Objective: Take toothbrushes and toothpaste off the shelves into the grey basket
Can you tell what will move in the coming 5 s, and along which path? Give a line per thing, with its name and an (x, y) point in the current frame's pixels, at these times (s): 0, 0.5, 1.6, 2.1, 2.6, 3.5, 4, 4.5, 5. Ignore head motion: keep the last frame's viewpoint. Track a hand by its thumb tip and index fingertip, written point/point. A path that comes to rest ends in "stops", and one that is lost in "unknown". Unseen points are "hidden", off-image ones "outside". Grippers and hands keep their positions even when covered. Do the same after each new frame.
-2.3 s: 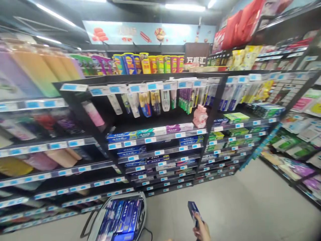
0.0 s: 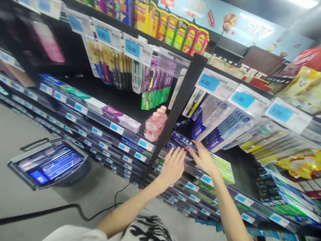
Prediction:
dark blue toothpaste box: (184, 141) (179, 144) (182, 148) (182, 148) (182, 148) hidden hidden hidden hidden
left hand: (184, 163)/(186, 152) (183, 163)/(187, 153) (178, 218)/(185, 209) outside outside outside (5, 182)/(9, 181) (9, 168)/(11, 168) outside/(2, 187)
right hand: (190, 149)/(190, 141) (189, 149)/(185, 143) (183, 217)/(177, 212) outside unknown

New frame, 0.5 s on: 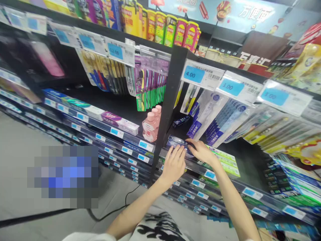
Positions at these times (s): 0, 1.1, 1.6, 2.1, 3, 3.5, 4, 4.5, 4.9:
left hand: (183, 160)/(187, 149) (184, 215)/(190, 206) outside outside outside (24, 190)/(27, 189) (28, 178)/(29, 178) (21, 195)/(24, 195) (15, 203)/(22, 202)
right hand: (189, 145)/(185, 140) (189, 214)/(183, 210) outside unknown

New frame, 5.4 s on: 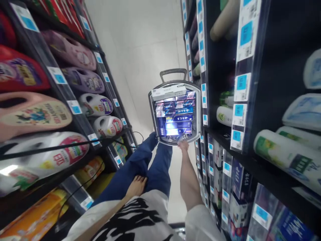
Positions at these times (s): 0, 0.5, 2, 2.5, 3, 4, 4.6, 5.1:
right hand: (180, 140)/(180, 143) (187, 174)/(186, 180) unknown

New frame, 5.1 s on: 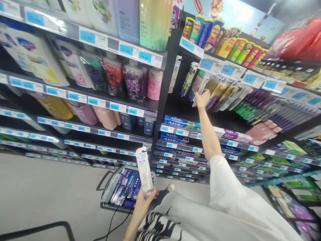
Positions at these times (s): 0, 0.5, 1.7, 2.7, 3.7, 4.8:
white toothbrush pack with blue print: (144, 171) (148, 172) (145, 173) (138, 178) (153, 168) (182, 90)
pale slim toothbrush pack: (201, 89) (208, 98) (177, 82) hidden hidden hidden
left hand: (156, 190)/(154, 188) (157, 192)/(155, 190) (155, 192)/(153, 192) (149, 193)/(150, 193) (151, 189)/(150, 176) (158, 206)/(163, 198)
right hand: (197, 93)/(203, 91) (203, 97)/(207, 98) (176, 85)/(178, 85) unknown

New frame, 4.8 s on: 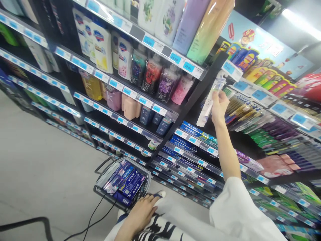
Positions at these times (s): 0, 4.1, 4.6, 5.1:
white toothbrush pack with blue print: (210, 102) hidden hidden (197, 90)
white toothbrush pack with green print: (108, 174) (111, 171) (132, 182) (169, 201)
left hand: (156, 206)/(161, 200) (117, 182)/(109, 183) unknown

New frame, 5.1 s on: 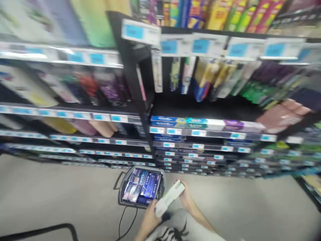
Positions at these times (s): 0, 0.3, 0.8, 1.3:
white toothbrush pack with green print: (170, 198) (195, 212) (237, 240) outside
left hand: (161, 219)/(164, 203) (178, 220)/(184, 204) outside/(227, 235) outside/(212, 240)
right hand: (183, 178)/(177, 181) (207, 203)/(205, 203) (248, 222)/(245, 233) (230, 219)/(229, 230)

